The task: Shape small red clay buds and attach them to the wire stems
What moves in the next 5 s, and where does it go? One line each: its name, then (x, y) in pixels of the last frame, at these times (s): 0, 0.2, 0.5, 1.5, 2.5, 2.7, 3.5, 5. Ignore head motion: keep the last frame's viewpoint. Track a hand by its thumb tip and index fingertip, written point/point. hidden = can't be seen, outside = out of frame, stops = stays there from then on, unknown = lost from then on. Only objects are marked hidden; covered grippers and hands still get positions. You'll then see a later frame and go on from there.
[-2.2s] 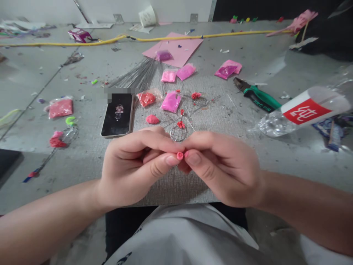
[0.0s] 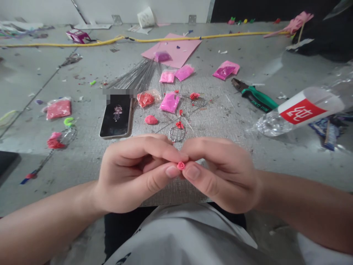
small red clay rosebud: (181, 166) (181, 168) (181, 170) (178, 168) (177, 162) (175, 158) (177, 159) (173, 161)
red clay lump: (151, 120) (151, 120) (151, 120) (151, 120) (151, 120) (151, 120) (151, 120) (171, 133)
right hand: (181, 175)/(185, 180) (180, 177)/(185, 182) (180, 179)/(184, 183) (182, 172)/(188, 181) (181, 169)/(182, 174) (192, 156)/(184, 160) (206, 132)/(200, 139) (185, 131)/(188, 135)

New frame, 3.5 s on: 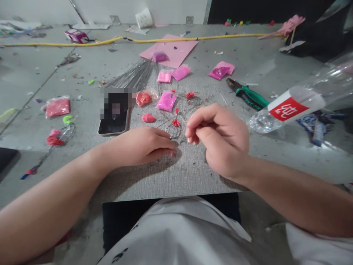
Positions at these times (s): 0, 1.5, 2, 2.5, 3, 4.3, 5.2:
red clay lump: (148, 118) (166, 129) (154, 115) (155, 118) stops
left hand: (171, 151)/(178, 151) (167, 134)/(175, 130) (161, 122)/(162, 114) (173, 137)/(169, 145) (171, 137)/(166, 144) (164, 158)/(173, 159) (172, 153)/(177, 155)
right hand: (197, 128)/(191, 133) (179, 128)/(183, 132) (171, 132)/(175, 132) (171, 138)/(163, 136) (173, 137)/(164, 136) (170, 134)/(175, 127) (169, 133)/(174, 129)

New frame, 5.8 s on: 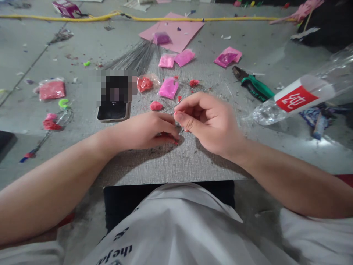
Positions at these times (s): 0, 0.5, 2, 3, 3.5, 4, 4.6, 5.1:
small red clay rosebud: (176, 144) (178, 144) (175, 124) (175, 122) (176, 121) (175, 121) (173, 120) (176, 125)
small red clay petal: (176, 113) (177, 108) (185, 143) (194, 144) (192, 146) (193, 143) (192, 140) (189, 138)
left hand: (175, 142)/(181, 144) (174, 144)/(178, 147) (173, 130)/(178, 129) (175, 131)/(181, 129) (175, 127)/(182, 128) (173, 128)/(184, 125) (173, 130)/(175, 126) (176, 136)/(179, 133)
right hand: (174, 117)/(177, 117) (175, 116)/(178, 114) (181, 147)/(178, 149) (190, 138)/(176, 129) (189, 149)/(170, 149) (190, 146)/(172, 142) (189, 143)/(175, 144) (186, 137)/(185, 152)

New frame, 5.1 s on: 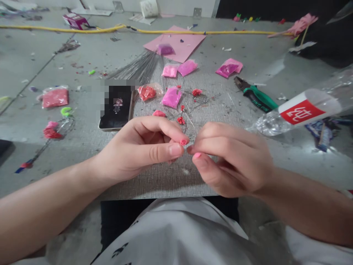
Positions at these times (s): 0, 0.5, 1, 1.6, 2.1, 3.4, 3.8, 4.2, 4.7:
small red clay rosebud: (184, 141) (185, 146) (186, 148) (187, 152) (185, 152) (186, 155) (183, 152) (181, 154) (179, 144)
small red clay petal: (197, 155) (193, 153) (191, 152) (190, 153) hidden hidden hidden hidden hidden
left hand: (184, 153)/(187, 150) (184, 154)/(190, 151) (187, 158)/(194, 153) (184, 164)/(195, 155) (187, 166)/(196, 157) (182, 168)/(206, 163) (182, 164)/(202, 159) (180, 165)/(193, 159) (180, 153)/(186, 147)
right hand: (195, 155)/(193, 170) (192, 153)/(197, 169) (189, 152)/(197, 169) (189, 154)/(197, 169) (187, 153)/(198, 170) (187, 158)/(205, 173) (179, 162)/(206, 170) (178, 166)/(198, 167) (181, 152)/(193, 156)

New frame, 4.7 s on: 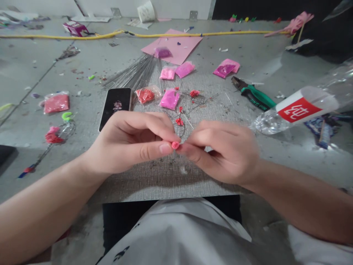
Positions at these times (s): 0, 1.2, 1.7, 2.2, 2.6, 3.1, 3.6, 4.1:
small red clay rosebud: (175, 145) (174, 121) (170, 154) (173, 156) stops
red clay lump: (157, 116) (157, 116) (157, 116) (155, 117) (163, 112) (165, 117) (151, 106) (151, 102)
looped wire stem with red clay flowers: (179, 121) (179, 121) (179, 121) (179, 121) (179, 121) (179, 121) (179, 121) (181, 136)
left hand: (177, 155)/(182, 148) (170, 132)/(175, 127) (167, 150)/(174, 158) (162, 121)/(161, 116) (170, 120)/(171, 111) (171, 122)/(171, 117) (155, 111)/(154, 100) (169, 128)/(168, 130)
right hand: (177, 153)/(190, 157) (186, 118)/(185, 115) (199, 98)/(198, 98) (192, 100)/(192, 104) (178, 115)/(173, 114) (176, 120)/(176, 123) (192, 98)/(196, 109) (191, 100)/(194, 102)

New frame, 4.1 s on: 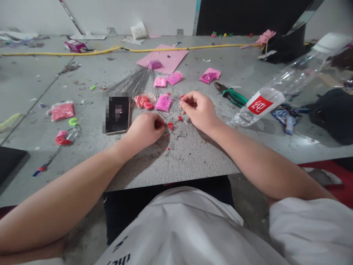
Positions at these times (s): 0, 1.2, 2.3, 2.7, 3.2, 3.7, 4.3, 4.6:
looped wire stem with red clay flowers: (171, 125) (165, 109) (165, 113) (165, 113) (162, 107) (161, 107) stops
left hand: (164, 127)/(163, 129) (164, 113)/(161, 114) (165, 116)/(165, 115) (164, 116)/(165, 115) (159, 110)/(158, 110) stops
right hand: (180, 103)/(183, 104) (171, 114)/(174, 110) (171, 116)/(173, 113) (172, 114)/(176, 111) (174, 116)/(174, 114) (171, 148)/(167, 152) (170, 148)/(169, 152) (169, 144)/(169, 148)

